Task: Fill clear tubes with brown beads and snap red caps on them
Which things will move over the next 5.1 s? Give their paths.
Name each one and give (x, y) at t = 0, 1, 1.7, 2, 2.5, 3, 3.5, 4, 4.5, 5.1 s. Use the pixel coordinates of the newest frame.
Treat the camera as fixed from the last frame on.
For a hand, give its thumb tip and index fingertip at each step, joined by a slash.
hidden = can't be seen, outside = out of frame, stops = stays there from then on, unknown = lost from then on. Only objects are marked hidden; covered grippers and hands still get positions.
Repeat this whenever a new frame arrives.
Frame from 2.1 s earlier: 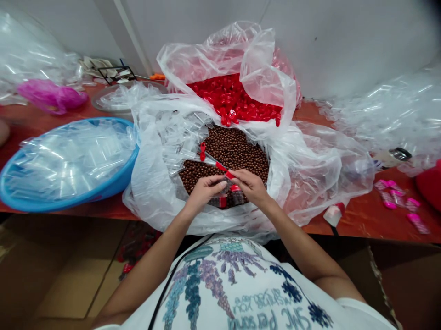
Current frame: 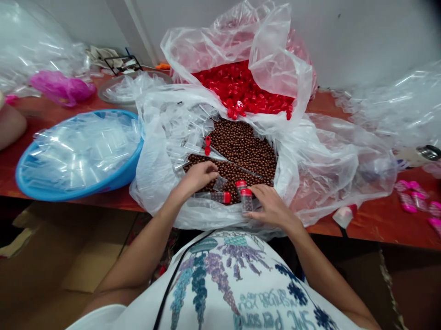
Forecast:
clear plastic tube: (247, 204) (251, 193) stops
red flip cap: (246, 192) (252, 185) stops
clear plastic tube: (219, 182) (237, 168) (224, 169) (215, 170) (217, 173) (228, 176) (231, 178) (231, 181) (231, 190) (229, 190)
red flip cap: (207, 146) (207, 146) (207, 146) (206, 147) (223, 152) (239, 167) (236, 170) (232, 172) (231, 180) (232, 175)
left hand: (218, 174)/(218, 170) (240, 170)/(235, 165) (224, 173)/(224, 164) (213, 174)/(215, 166) (214, 177)/(217, 168) (226, 178)/(229, 168) (232, 181)/(233, 170) (230, 178)/(232, 172) (227, 171)/(235, 178) (227, 170)/(243, 173)
right hand: (247, 215)/(247, 188) (257, 177)/(248, 171) (226, 147)/(218, 144) (204, 148)/(205, 139) (223, 152)/(223, 142) (239, 164)/(236, 153) (239, 173)/(233, 166) (227, 193)/(230, 167) (228, 198)/(225, 175) (229, 202)/(238, 169)

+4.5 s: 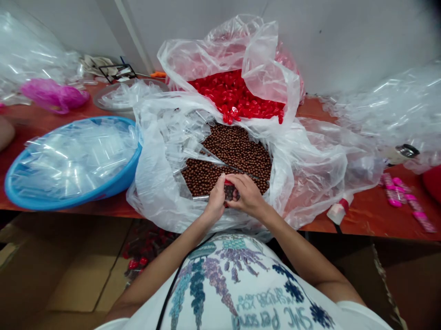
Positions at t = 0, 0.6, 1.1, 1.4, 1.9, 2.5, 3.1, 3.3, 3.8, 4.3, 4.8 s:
clear plastic tube: (229, 192) (227, 192) (231, 194) (230, 197) (240, 201) (247, 197) (240, 201) stops
red flip cap: (229, 182) (230, 177) (231, 183) (231, 186) (241, 191) (248, 187) (240, 191) stops
clear plastic tube: hidden hidden hidden hidden hidden (220, 164) (221, 164) (219, 158) (240, 157) (235, 153) (229, 152)
left hand: (225, 174)/(232, 180) (225, 172)/(240, 175) (230, 174)/(234, 191) (229, 177)/(237, 190) (196, 159)/(198, 153) (218, 163)/(219, 157) (220, 166)/(218, 160) (218, 156)/(216, 153) (241, 158)/(238, 155) (235, 155)/(233, 152) (229, 153)/(228, 150)
right hand: (227, 199)/(224, 177) (228, 204)/(235, 171) (226, 201)/(230, 178) (227, 205)/(229, 181) (238, 213)/(241, 188) (245, 204)/(249, 182) (243, 191)/(238, 190) (242, 193)/(237, 192) (262, 175)/(253, 171) (259, 122)/(252, 116) (230, 123)/(226, 116)

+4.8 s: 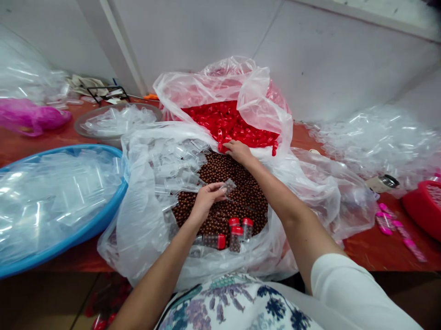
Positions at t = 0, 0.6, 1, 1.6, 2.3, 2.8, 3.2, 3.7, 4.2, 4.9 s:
clear plastic tube: (227, 187) (229, 193) (236, 205) (236, 212) (234, 215) (229, 222) (228, 224) (228, 226) (220, 221) (224, 221)
red flip cap: (225, 147) (249, 175) (240, 193) (249, 197) (234, 202) (230, 209) (227, 208) (230, 209) (222, 207) (226, 207)
left hand: (228, 190)/(226, 184) (229, 202)/(229, 191) (238, 219)/(237, 205) (238, 226)/(237, 212) (235, 229)/(235, 214) (224, 207)/(239, 205) (218, 205)/(236, 200) (227, 210)/(235, 205) (217, 206)/(231, 205) (222, 206)/(234, 210)
right hand: (227, 152)/(223, 145) (251, 165)/(245, 164) (255, 196)/(252, 191) (255, 211)/(255, 194) (237, 240)/(240, 207) (231, 244)/(237, 209) (233, 243)/(233, 218) (230, 241)/(228, 222) (242, 206)/(239, 203) (228, 235)/(230, 208)

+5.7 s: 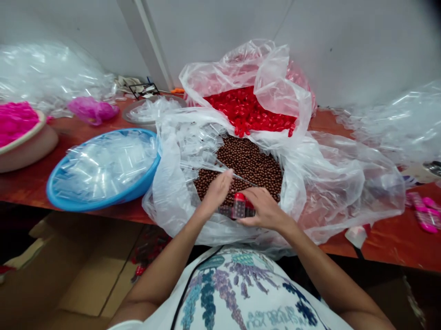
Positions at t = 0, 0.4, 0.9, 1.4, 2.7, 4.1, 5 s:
red flip cap: (240, 197) (234, 206) stops
clear plastic tube: hidden (219, 154) (228, 158) (231, 162) (240, 166) (233, 181) (234, 192)
red flip cap: hidden hidden hidden hidden (264, 187) (242, 184) (233, 183)
handful of red caps: hidden hidden (252, 119) hidden (251, 163) stops
left hand: (231, 173)/(235, 170) (221, 161)/(215, 157) (231, 158)/(229, 152) (233, 164)/(231, 159) (248, 170)/(243, 163) (235, 189)/(233, 180) (234, 195)/(234, 186)
right hand: (239, 223)/(237, 194) (247, 199)/(243, 187) (250, 122)/(256, 114) unknown

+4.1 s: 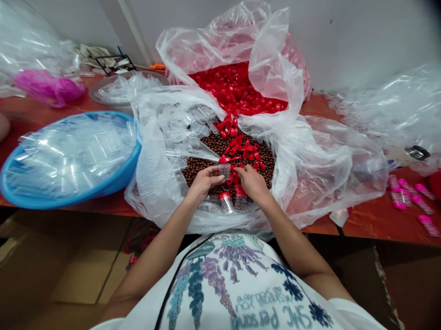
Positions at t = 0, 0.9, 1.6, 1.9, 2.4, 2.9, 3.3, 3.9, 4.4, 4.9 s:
clear plastic tube: (224, 171) (225, 182) (227, 186) (226, 192) (216, 193) (220, 195) (222, 194) (226, 194) (227, 196) (230, 198)
red flip cap: (233, 172) (224, 173) (223, 174) (224, 179) (216, 181) (222, 184) (222, 183) (228, 183) (228, 185) (231, 186)
left hand: (226, 178)/(224, 169) (225, 184)/(225, 175) (228, 188)/(228, 180) (224, 175)/(229, 179) (213, 174)/(219, 172) (215, 174)/(226, 172) (215, 170)/(228, 169) (217, 169)/(231, 168) (226, 176)/(232, 171) (228, 174)/(238, 174)
right hand: (241, 174)/(235, 168) (230, 174)/(225, 167) (229, 192)/(228, 173) (224, 200)/(224, 178) (243, 167)/(241, 168) (227, 177)/(223, 168) (228, 190)/(219, 176) (230, 194)/(234, 177) (224, 204)/(227, 180) (228, 205)/(231, 182)

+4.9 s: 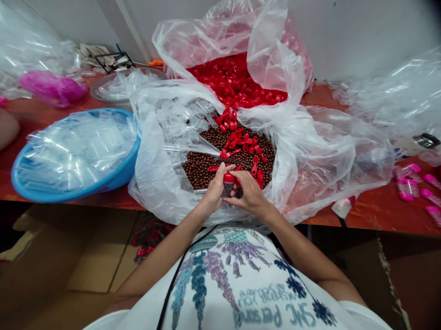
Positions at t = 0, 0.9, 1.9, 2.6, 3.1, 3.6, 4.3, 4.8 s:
clear plastic tube: (229, 190) (245, 199) (246, 200) (246, 200) (246, 200) (246, 200) (246, 200) hidden
red flip cap: (229, 178) (245, 188) (248, 191) (248, 191) (248, 191) (248, 191) (248, 191) hidden
clear plastic tube: hidden hidden (196, 151) (216, 176) (224, 165) (232, 163) (229, 176) (230, 177)
red flip cap: hidden hidden (236, 155) (249, 164) (252, 164) (258, 162) (228, 163) (225, 165)
left hand: (225, 166)/(237, 166) (204, 158)/(207, 155) (198, 152)/(200, 150) (219, 175)/(218, 169) (228, 165)/(224, 164) (233, 166)/(226, 160) (231, 177)/(230, 168) (225, 168)/(227, 163)
right hand: (227, 196)/(229, 174) (245, 211)/(245, 185) (236, 159)/(234, 155) (250, 170)/(248, 165) (252, 172)/(248, 167) (257, 166)/(255, 164) (237, 169)/(234, 163) (228, 188)/(229, 164)

